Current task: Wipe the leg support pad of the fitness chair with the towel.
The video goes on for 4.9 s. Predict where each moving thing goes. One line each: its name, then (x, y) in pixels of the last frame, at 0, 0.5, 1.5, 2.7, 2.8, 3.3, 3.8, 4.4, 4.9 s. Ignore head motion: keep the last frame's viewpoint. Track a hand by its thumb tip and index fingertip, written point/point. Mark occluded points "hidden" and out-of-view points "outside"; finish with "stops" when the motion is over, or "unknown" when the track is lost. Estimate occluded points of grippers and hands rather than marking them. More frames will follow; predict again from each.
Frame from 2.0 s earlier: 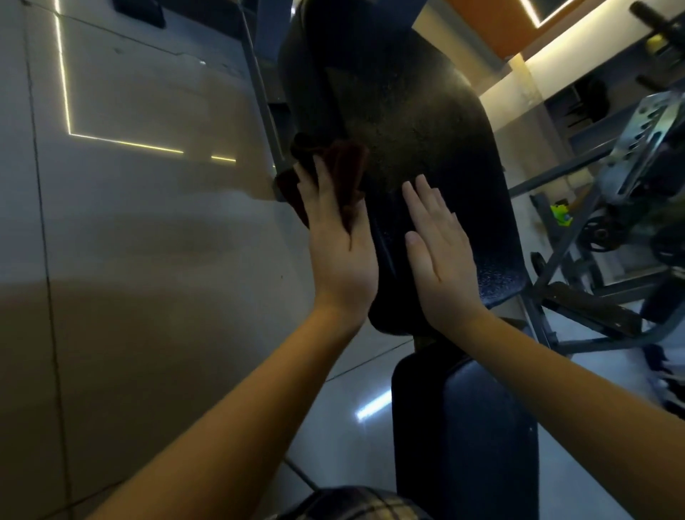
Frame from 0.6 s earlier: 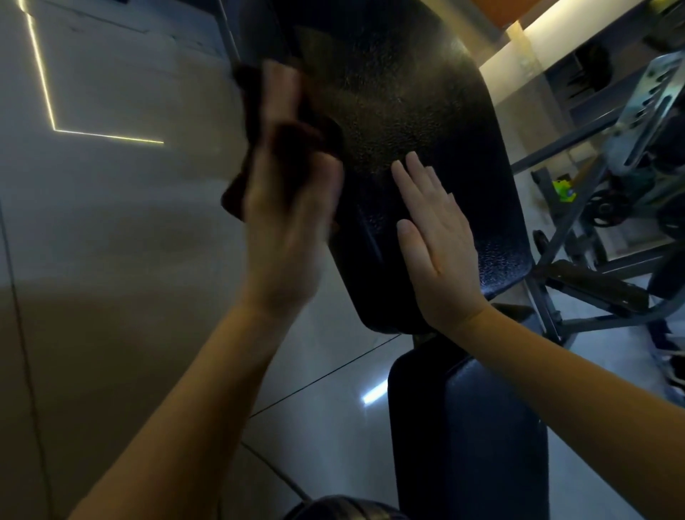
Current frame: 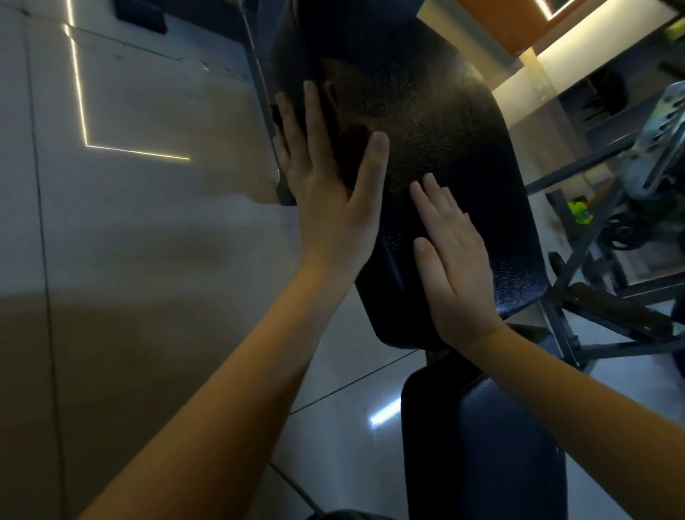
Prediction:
dark brown towel: (334, 139) (359, 260) (282, 169) (470, 143) (469, 162) (448, 101) (437, 62) (567, 142) (554, 144)
left hand: (378, 134)/(307, 89) (419, 295)/(353, 240) (388, 145)/(311, 131) (423, 127)/(408, 119) (433, 126)/(423, 114) outside outside outside (515, 44)/(526, 42)
right hand: (421, 236)/(416, 181) (422, 235)/(420, 183) (423, 238)/(420, 184) (471, 191)/(433, 182) (529, 171)/(483, 193) (486, 100)/(396, 178) (612, 68)/(586, 52) outside outside

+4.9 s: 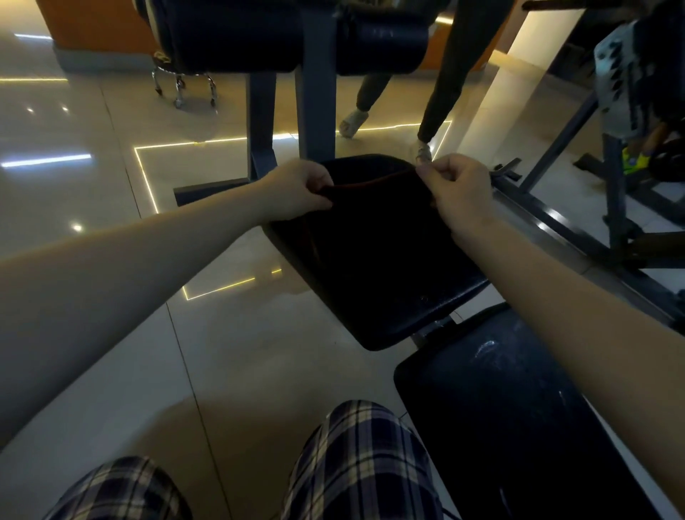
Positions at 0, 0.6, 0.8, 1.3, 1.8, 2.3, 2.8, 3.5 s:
dark brown towel: (372, 225) (352, 231) (353, 221) (373, 263) (364, 198) (380, 249) (395, 193) (401, 270)
left hand: (330, 204)/(334, 200) (325, 264)/(301, 201) (327, 266)/(301, 201) (331, 265)/(304, 203) (331, 264)/(305, 202) (336, 245)/(304, 199) (335, 220)/(307, 191) (334, 219)/(306, 192)
right hand: (417, 166)/(415, 172) (336, 242)/(358, 211) (335, 225)/(356, 200) (363, 274)/(362, 246) (354, 194)/(360, 177) (378, 257)/(377, 231) (382, 191)/(390, 177) (400, 288)/(390, 261)

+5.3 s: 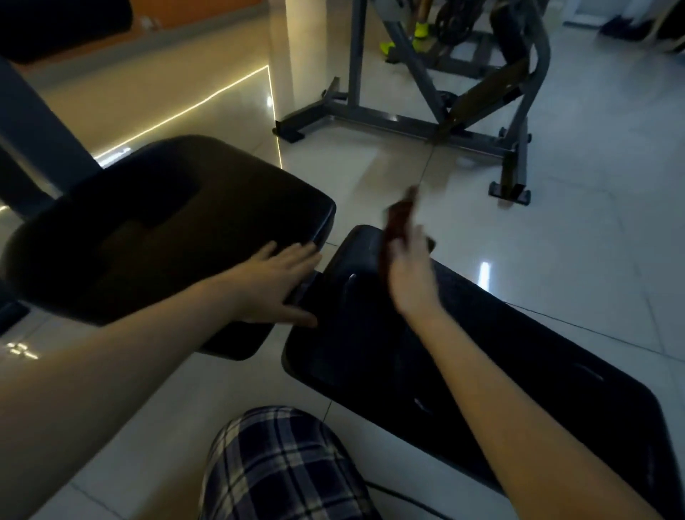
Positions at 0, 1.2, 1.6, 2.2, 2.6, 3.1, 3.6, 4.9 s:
dark brown towel: (400, 231) (355, 283) (365, 294) (349, 257) (401, 381) (340, 259) (425, 371) (329, 332)
left hand: (323, 321)/(327, 248) (334, 343)/(335, 258) (336, 343)/(331, 260) (337, 341)/(331, 263) (334, 344)/(320, 265) (336, 340)/(326, 271) (335, 346)/(320, 267) (313, 278)/(310, 250)
right hand: (386, 235)/(389, 218) (357, 291)/(353, 256) (364, 315)/(359, 277) (334, 267)/(333, 236) (410, 417)/(383, 367) (328, 270)/(321, 240) (423, 400)/(403, 349) (319, 343)/(319, 301)

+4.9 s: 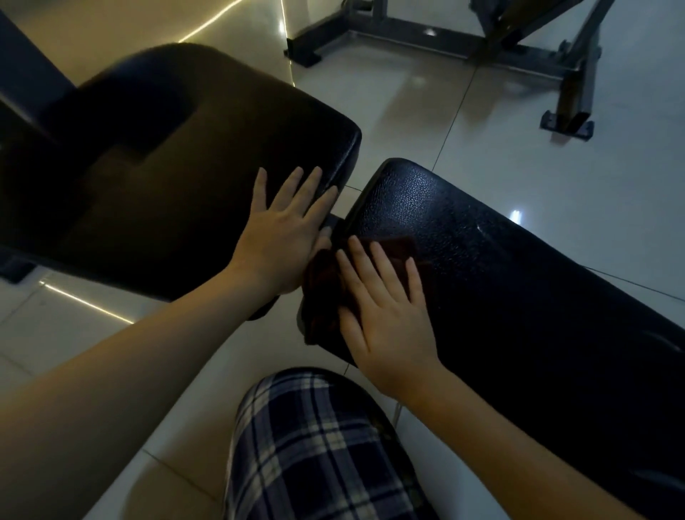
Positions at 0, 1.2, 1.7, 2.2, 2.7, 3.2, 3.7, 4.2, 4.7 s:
dark brown towel: (353, 292) (369, 330) (377, 212) (366, 294) (413, 197) (456, 324) (458, 330) (457, 326) (451, 333)
left hand: (333, 226)/(330, 191) (316, 217)/(315, 171) (315, 217)/(315, 171) (349, 233)/(330, 176) (355, 249)/(330, 176) (358, 244)/(331, 185) (390, 301)/(404, 246) (419, 373)/(398, 245) (413, 376)/(400, 245)
right hand: (340, 305)/(341, 254) (359, 356)/(354, 303) (359, 205)/(370, 170) (359, 301)/(360, 248) (411, 208)/(415, 171) (460, 347)/(440, 303) (462, 362)/(442, 305) (461, 364)/(442, 307) (459, 364)/(430, 320)

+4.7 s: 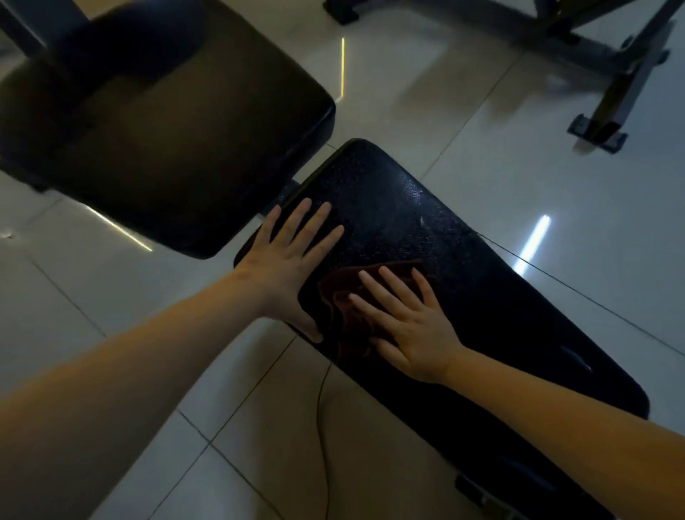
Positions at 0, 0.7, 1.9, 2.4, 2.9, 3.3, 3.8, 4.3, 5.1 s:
dark brown towel: (369, 306) (416, 322) (372, 367) (367, 353) (376, 354) (381, 366) (398, 262) (433, 360) (445, 277)
left hand: (323, 332)/(338, 219) (332, 270)/(310, 222) (316, 285)/(315, 238) (327, 268)/(319, 229) (334, 270)/(318, 227) (335, 269)/(316, 224) (347, 278)/(324, 227) (372, 271)/(336, 223) (382, 270)/(345, 222)
right hand: (368, 333)/(353, 291) (415, 350)/(397, 303) (367, 391)/(361, 342) (365, 379)/(358, 333) (357, 373)/(361, 319) (381, 396)/(372, 339) (376, 262)/(388, 219) (429, 379)/(434, 331) (436, 291)/(438, 247)

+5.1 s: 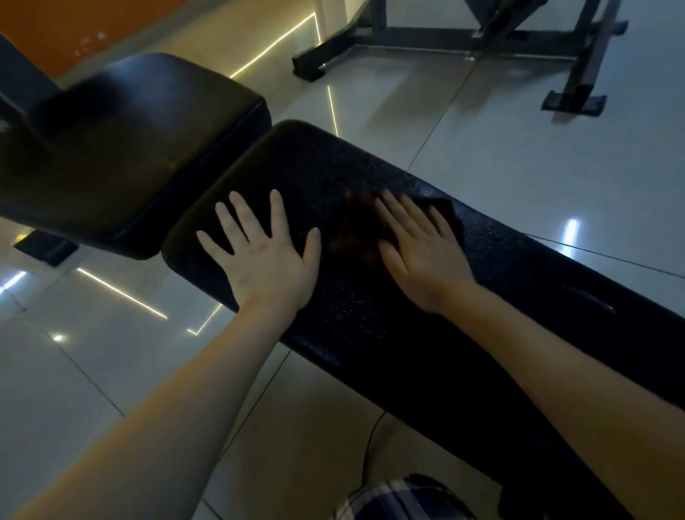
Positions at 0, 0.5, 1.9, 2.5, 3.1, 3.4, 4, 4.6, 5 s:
dark brown towel: (391, 225) (383, 204) (417, 273) (389, 181) (495, 357) (421, 240) (554, 323) (488, 232) (595, 375)
left hand: (314, 226)/(271, 189) (315, 225)/(271, 189) (318, 223)/(280, 185) (319, 223)/(280, 187) (319, 223)/(280, 184) (320, 223)/(282, 186) (373, 259)/(336, 223) (478, 276)/(456, 220) (480, 276)/(456, 222)
right hand: (380, 239)/(378, 198) (368, 205)/(371, 165) (417, 295)/(416, 247) (376, 177)/(387, 144) (489, 381)/(475, 329) (419, 250)/(414, 204) (554, 344)/(540, 291) (483, 237)/(479, 199) (575, 383)/(573, 331)

